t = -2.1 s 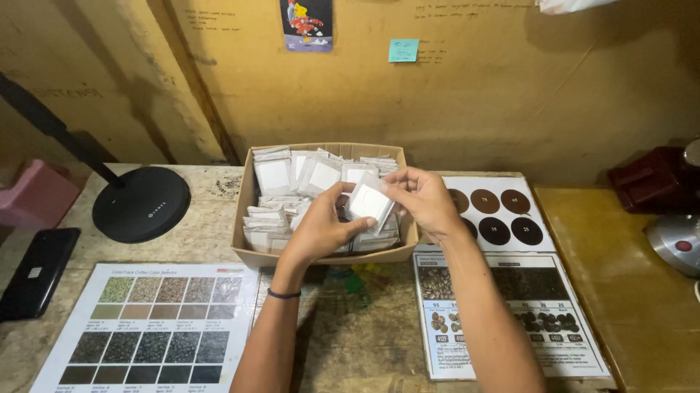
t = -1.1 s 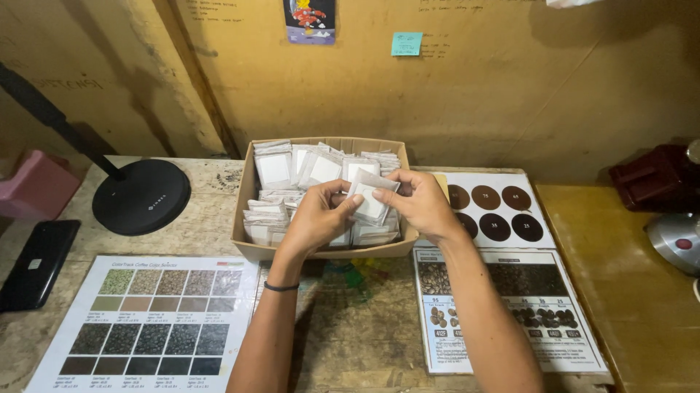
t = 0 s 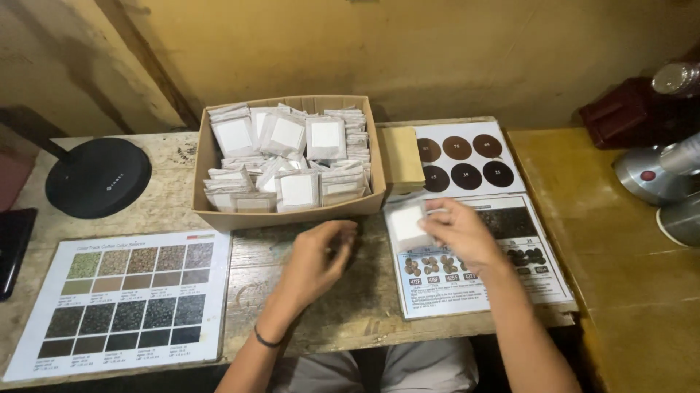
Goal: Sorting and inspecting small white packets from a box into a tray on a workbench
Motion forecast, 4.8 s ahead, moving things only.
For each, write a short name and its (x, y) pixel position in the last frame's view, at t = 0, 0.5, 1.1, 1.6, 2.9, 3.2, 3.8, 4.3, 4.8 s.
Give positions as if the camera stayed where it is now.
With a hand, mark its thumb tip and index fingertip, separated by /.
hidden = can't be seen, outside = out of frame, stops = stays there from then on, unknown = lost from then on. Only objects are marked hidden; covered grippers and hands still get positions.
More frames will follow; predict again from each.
small white packet: (408, 225) (374, 241) stops
small white packet: (342, 190) (342, 190) (342, 190) (342, 190) (339, 155) (336, 158) (334, 156) (333, 161) (340, 173)
left hand: (349, 243)/(359, 228) (362, 251)/(363, 237) (364, 256)/(362, 237) (331, 195)/(334, 186) (338, 163)/(334, 155) (341, 167)/(334, 159) (340, 167)/(334, 161) (341, 167)/(335, 159) (339, 180)/(337, 171)
right hand: (422, 227)/(423, 209) (385, 248)/(395, 230) (382, 249)/(377, 241) (387, 224)/(378, 226) (344, 144)/(347, 135) (341, 142)/(345, 141) (337, 152)/(344, 146) (335, 154)/(340, 147) (372, 144)/(367, 150)

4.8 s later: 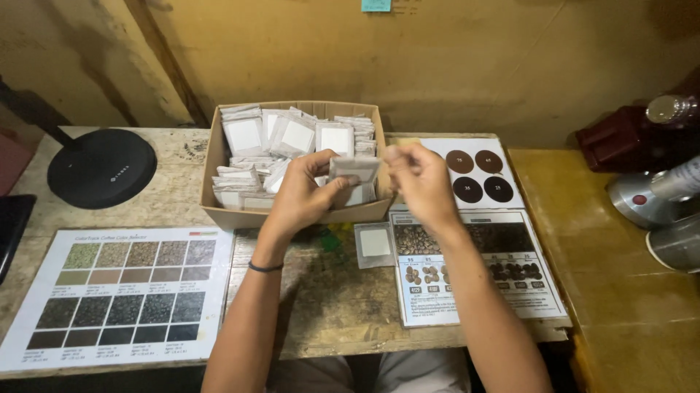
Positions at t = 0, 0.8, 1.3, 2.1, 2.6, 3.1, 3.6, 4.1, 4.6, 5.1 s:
small white packet: (354, 178) (380, 243) stops
small white packet: hidden (360, 194) (360, 194) (360, 194) (360, 194) (360, 194) (364, 176) (367, 159) (358, 169) (361, 173)
left hand: (353, 184)/(352, 175) (364, 251)/(360, 241) (370, 259)/(367, 244) (370, 261)/(373, 242) (345, 202)/(350, 184) (349, 198)/(346, 187) (346, 186)/(348, 179) (350, 179)/(337, 158) (354, 179)/(348, 177) (359, 186)/(357, 179)
right hand: (388, 151)/(382, 157) (390, 240)/(402, 230) (392, 245)/(392, 238) (389, 251)/(389, 246) (392, 211)/(385, 211) (375, 182)/(373, 178) (377, 168)/(369, 171) (378, 166)/(377, 166) (358, 173)/(363, 160) (362, 182)/(368, 171)

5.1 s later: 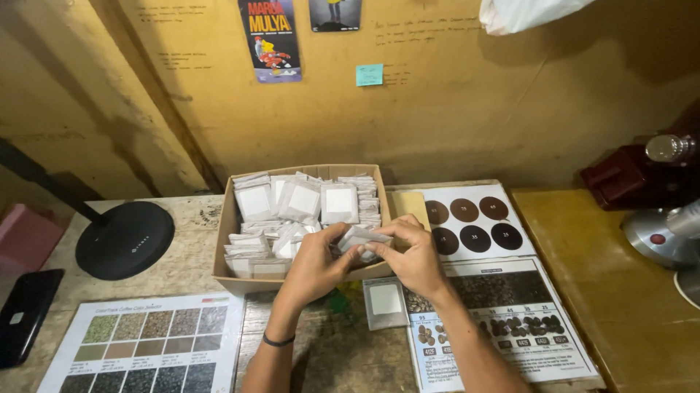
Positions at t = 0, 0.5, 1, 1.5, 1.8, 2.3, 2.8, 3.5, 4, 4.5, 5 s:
small white packet: (362, 241) (361, 241) (357, 245) (382, 261) (403, 299) (386, 309) stops
small white packet: hidden hidden hidden hidden (359, 258) (359, 258) (359, 258) (359, 258) (364, 249) (360, 228) (358, 231)
left hand: (362, 250)/(360, 243) (362, 248)/(352, 245) (359, 248)/(362, 231) (379, 260)/(390, 255) (360, 316)/(377, 305) (373, 331)/(377, 319) (379, 342)/(381, 320) (352, 250)/(349, 234) (350, 250)/(351, 242) (338, 224)/(340, 222) (359, 245)/(350, 226)
right hand: (366, 246)/(370, 235) (369, 243)/(374, 230) (374, 240)/(375, 233) (393, 234)/(389, 222) (422, 298)/(428, 277) (401, 299)/(404, 293) (398, 305)/(394, 300) (384, 240)/(375, 240) (378, 248)/(369, 236) (370, 241)/(367, 226) (366, 219)/(364, 211)

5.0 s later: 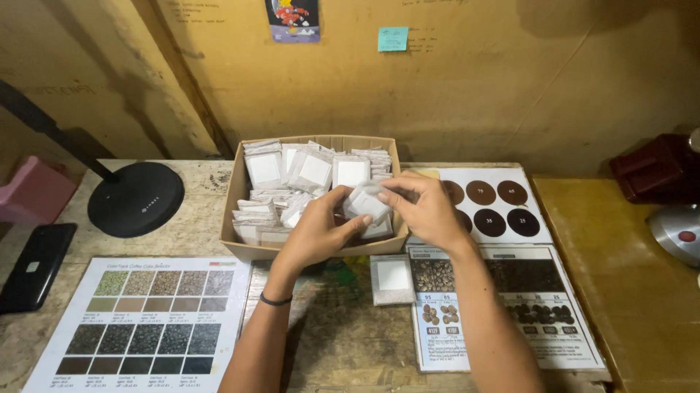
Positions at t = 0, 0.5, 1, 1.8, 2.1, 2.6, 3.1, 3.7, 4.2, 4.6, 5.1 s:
small white packet: (367, 204) (363, 208) (367, 208) (403, 283) (391, 281) stops
small white packet: hidden hidden hidden (370, 232) (370, 232) (370, 232) (370, 232) (380, 219) (373, 205) (376, 194) (367, 202)
left hand: (367, 219)/(359, 200) (369, 222)/(360, 215) (365, 224)/(357, 217) (355, 276)/(366, 265) (379, 297)/(371, 282) (381, 300)/(373, 282) (381, 299)/(381, 279) (372, 220)/(377, 200) (368, 205)/(362, 195) (365, 216)/(352, 201) (366, 211)/(359, 205)
right hand: (376, 193)/(374, 184) (371, 202)/(371, 189) (367, 211)/(369, 200) (412, 281)/(423, 259) (397, 283)/(411, 274) (403, 280)/(409, 272) (400, 294)/(399, 286) (400, 213)/(388, 201) (384, 222)/(377, 199) (379, 190)/(380, 179) (373, 189)/(373, 182)

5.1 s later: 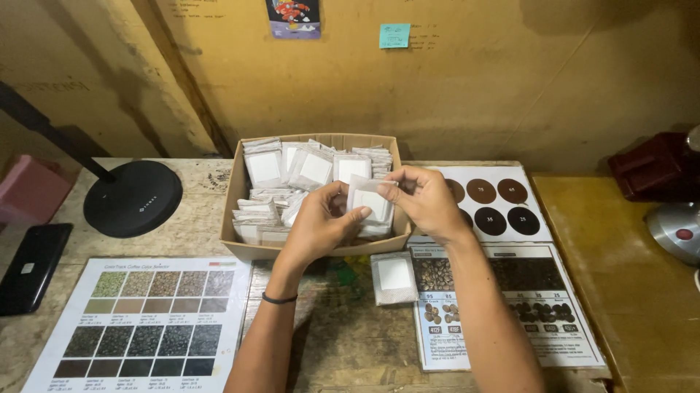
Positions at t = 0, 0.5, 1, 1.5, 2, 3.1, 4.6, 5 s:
small white packet: (371, 201) (364, 200) (369, 201) (402, 224) (397, 277) (397, 285) (394, 278) (394, 278)
small white packet: (323, 234) (323, 234) (323, 234) (323, 234) (323, 234) (323, 234) (365, 193) (374, 209)
left hand: (370, 210)/(363, 204) (369, 206)/(362, 200) (364, 201)/(359, 198) (389, 233)/(385, 206) (390, 284)/(386, 278) (382, 273)/(385, 264) (355, 198)/(345, 193) (365, 209)/(364, 205)
right hand: (378, 188)/(377, 181) (370, 200)/(377, 194) (375, 207)/(380, 199) (409, 216)/(409, 199) (409, 274)/(423, 254) (407, 282)/(404, 270) (381, 190)/(383, 180) (379, 197)/(378, 181)

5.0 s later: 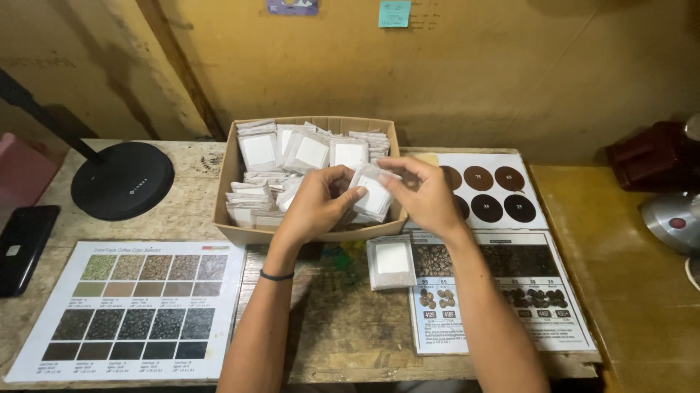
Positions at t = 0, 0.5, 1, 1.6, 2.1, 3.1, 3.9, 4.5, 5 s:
small white packet: (372, 191) (373, 186) (374, 182) (387, 206) (399, 262) (393, 265) stops
left hand: (363, 192)/(361, 188) (369, 203)/(362, 191) (365, 198)/(360, 188) (375, 195)/(367, 167) (391, 259)/(373, 243) (367, 262)/(366, 252) (377, 281)/(367, 253) (372, 280)/(369, 262) (343, 182)/(339, 175)
right hand: (377, 180)/(376, 163) (375, 193)/(382, 166) (376, 195)/(384, 181) (383, 213)/(386, 200) (402, 265)/(405, 261) (421, 244)/(422, 232) (405, 265)/(417, 237) (424, 251)/(422, 236) (377, 183)/(373, 167)

